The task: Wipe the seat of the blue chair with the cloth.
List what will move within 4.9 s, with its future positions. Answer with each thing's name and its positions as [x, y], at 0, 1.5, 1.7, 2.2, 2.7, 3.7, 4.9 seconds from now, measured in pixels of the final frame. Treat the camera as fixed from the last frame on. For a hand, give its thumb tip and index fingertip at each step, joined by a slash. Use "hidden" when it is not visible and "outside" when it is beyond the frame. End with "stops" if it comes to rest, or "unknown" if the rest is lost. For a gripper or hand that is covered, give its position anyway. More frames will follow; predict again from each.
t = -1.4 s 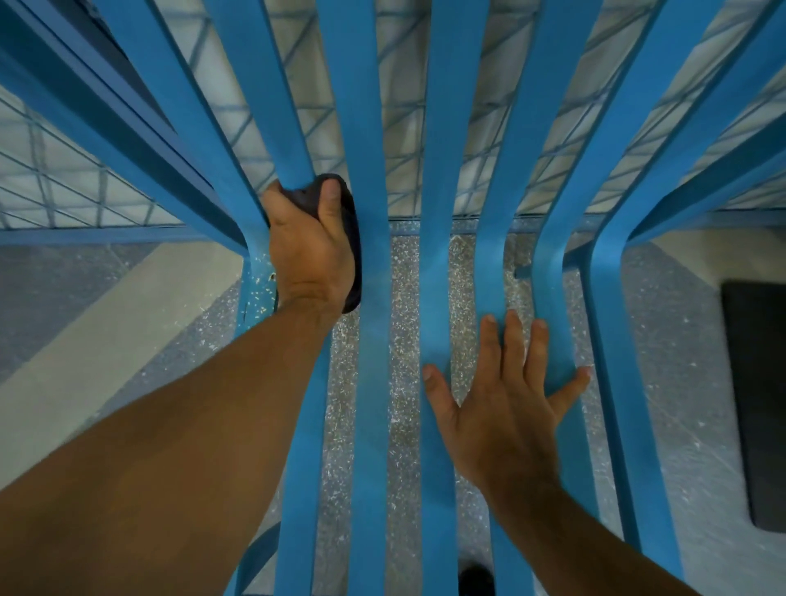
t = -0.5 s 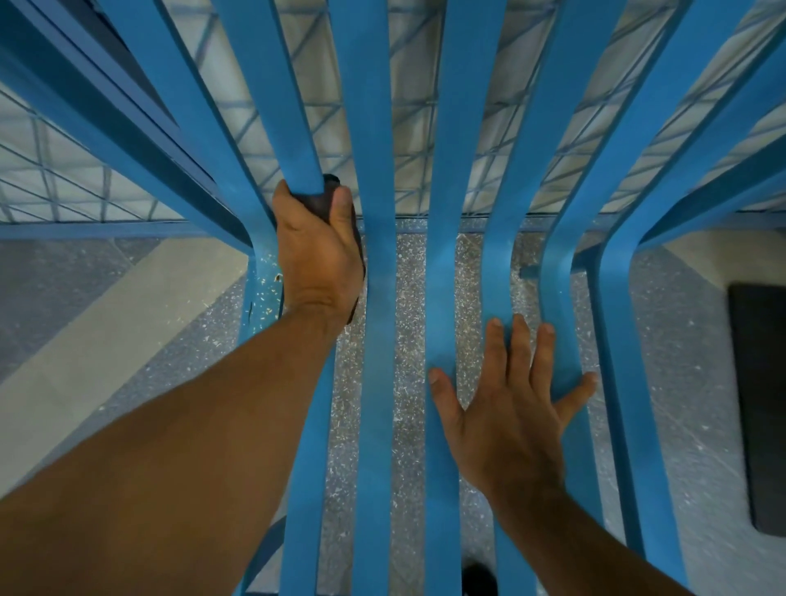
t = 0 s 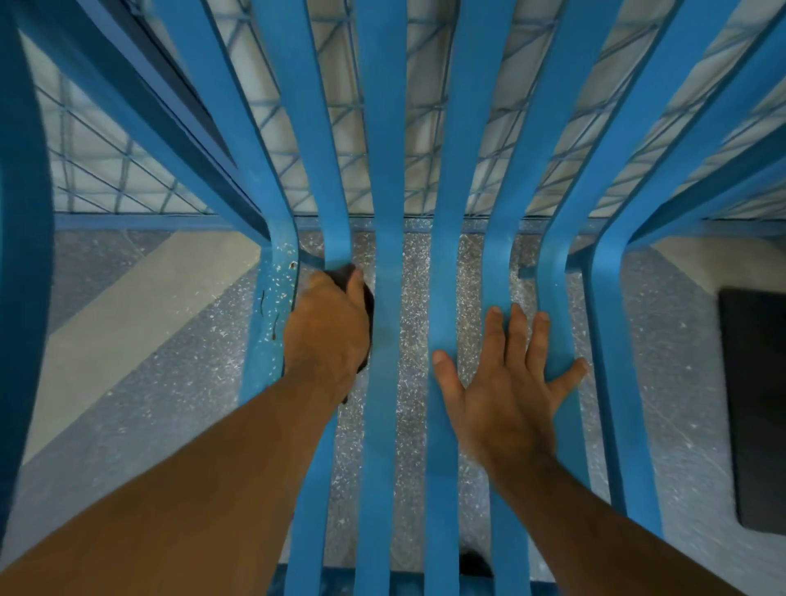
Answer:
dark grey cloth: [357, 301] outside outside outside outside outside [275, 532]
left hand: [356, 266]/[340, 291] outside outside outside [260, 581]/[232, 591] [260, 546]/[223, 531] [273, 506]/[228, 485]
right hand: [443, 350]/[496, 315] outside outside outside [371, 537]/[388, 505] [380, 519]/[425, 443] [378, 517]/[428, 434]

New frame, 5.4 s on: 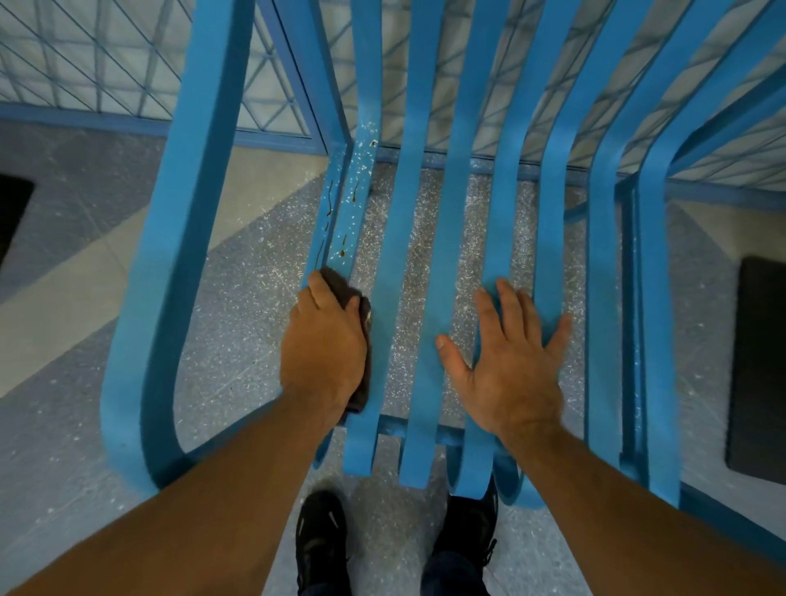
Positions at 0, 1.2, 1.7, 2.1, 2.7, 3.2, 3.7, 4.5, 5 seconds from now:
dark grey cloth: [354, 320] [356, 277] [377, 212] [379, 201] [396, 116] [393, 132] [393, 12] [375, 187] [372, 171]
left hand: [355, 293]/[318, 277] [365, 256]/[336, 251] [381, 168]/[353, 180] [384, 160]/[360, 190] [397, 62]/[367, 75] [382, 80]/[368, 109] outside [386, 139]/[367, 162] [384, 147]/[363, 169]
right hand: [442, 335]/[483, 295] [456, 312]/[495, 279] [477, 218]/[526, 192] [476, 217]/[522, 195] stops

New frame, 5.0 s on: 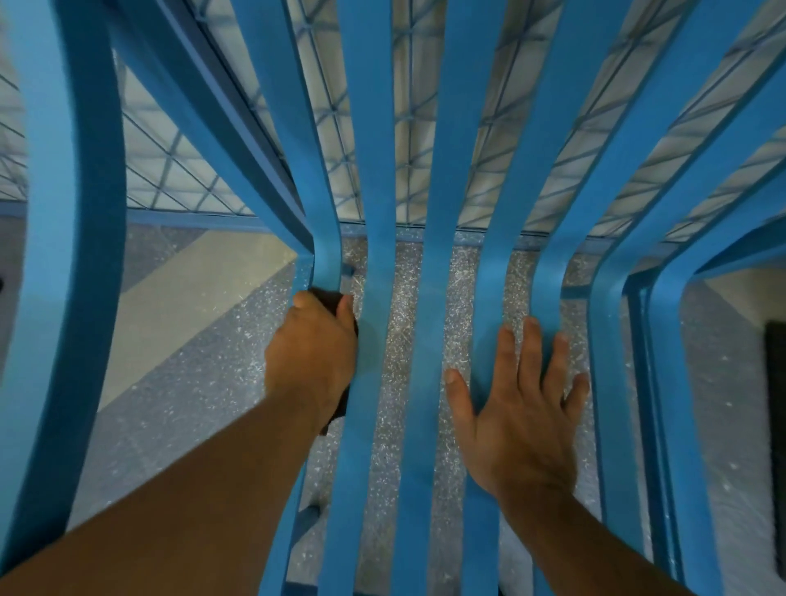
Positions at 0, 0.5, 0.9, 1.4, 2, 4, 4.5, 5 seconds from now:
dark grey cloth: [334, 313] [318, 378] [340, 313] [311, 476] outside hidden hidden [265, 484]
left hand: [345, 288]/[324, 310] [335, 357]/[310, 378] [349, 283]/[326, 304] [281, 466]/[284, 443] outside unknown
right hand: [455, 372]/[507, 329] [457, 372]/[510, 329] [458, 373]/[512, 325] [459, 379]/[510, 331] outside [366, 544]/[416, 494] [370, 525]/[423, 483] [371, 526]/[422, 480]

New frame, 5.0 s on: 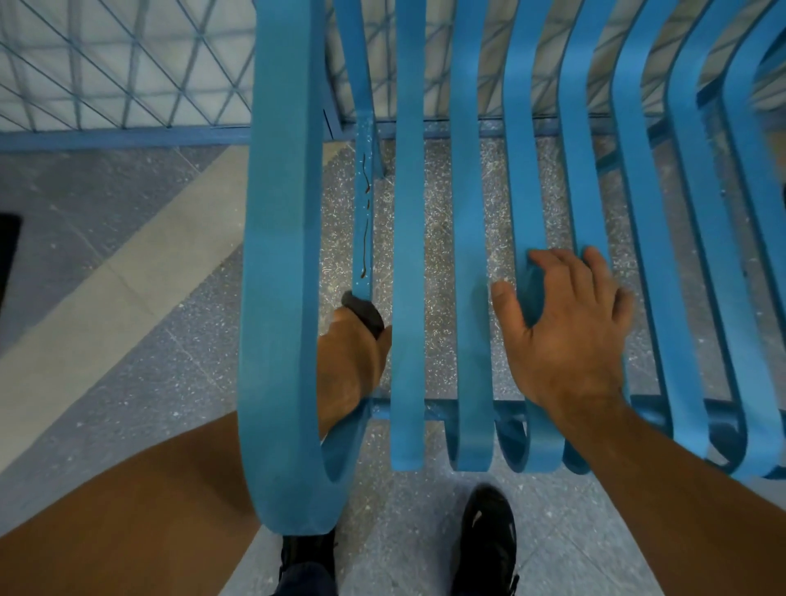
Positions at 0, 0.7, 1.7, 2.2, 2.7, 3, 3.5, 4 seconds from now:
dark grey cloth: [365, 313] [362, 259] [363, 192] [365, 175] [363, 170] [362, 116] stops
left hand: [395, 311]/[361, 326] [382, 270]/[357, 266] [381, 186]/[370, 209] [376, 155]/[372, 191] [381, 159]/[370, 188] [382, 112]/[367, 127] [374, 107]/[366, 121] [384, 129]/[357, 122]
right hand: [504, 280]/[536, 252] [477, 174]/[514, 148] [473, 173]/[513, 149] [473, 173]/[513, 149] [467, 115]/[528, 94] [459, 111]/[519, 94] [460, 113]/[517, 102] [463, 108]/[518, 95]

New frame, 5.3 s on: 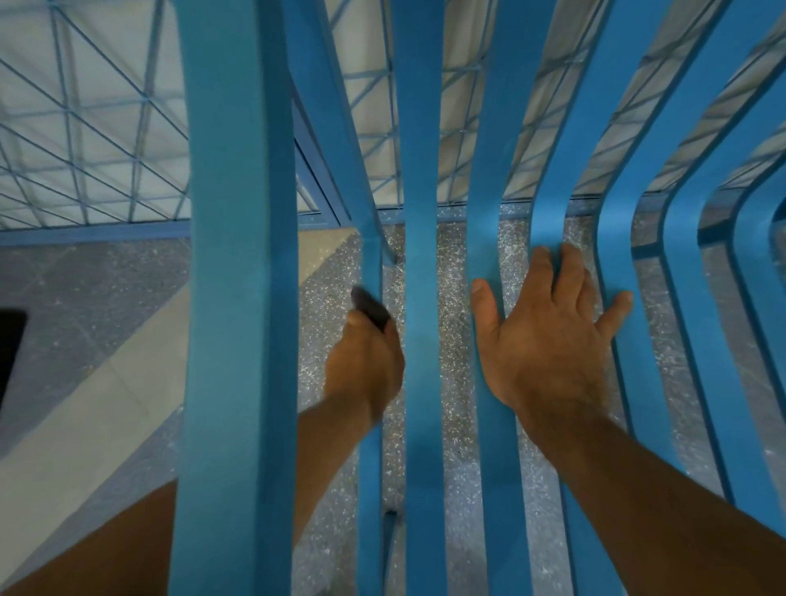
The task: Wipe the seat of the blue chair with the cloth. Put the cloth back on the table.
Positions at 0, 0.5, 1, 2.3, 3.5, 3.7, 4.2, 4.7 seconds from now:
dark grey cloth: [370, 308] [368, 403] outside outside hidden hidden hidden hidden
left hand: [388, 311]/[380, 325] [379, 411]/[353, 414] outside outside unknown
right hand: [484, 282]/[548, 248] [491, 295]/[527, 262] outside outside unknown

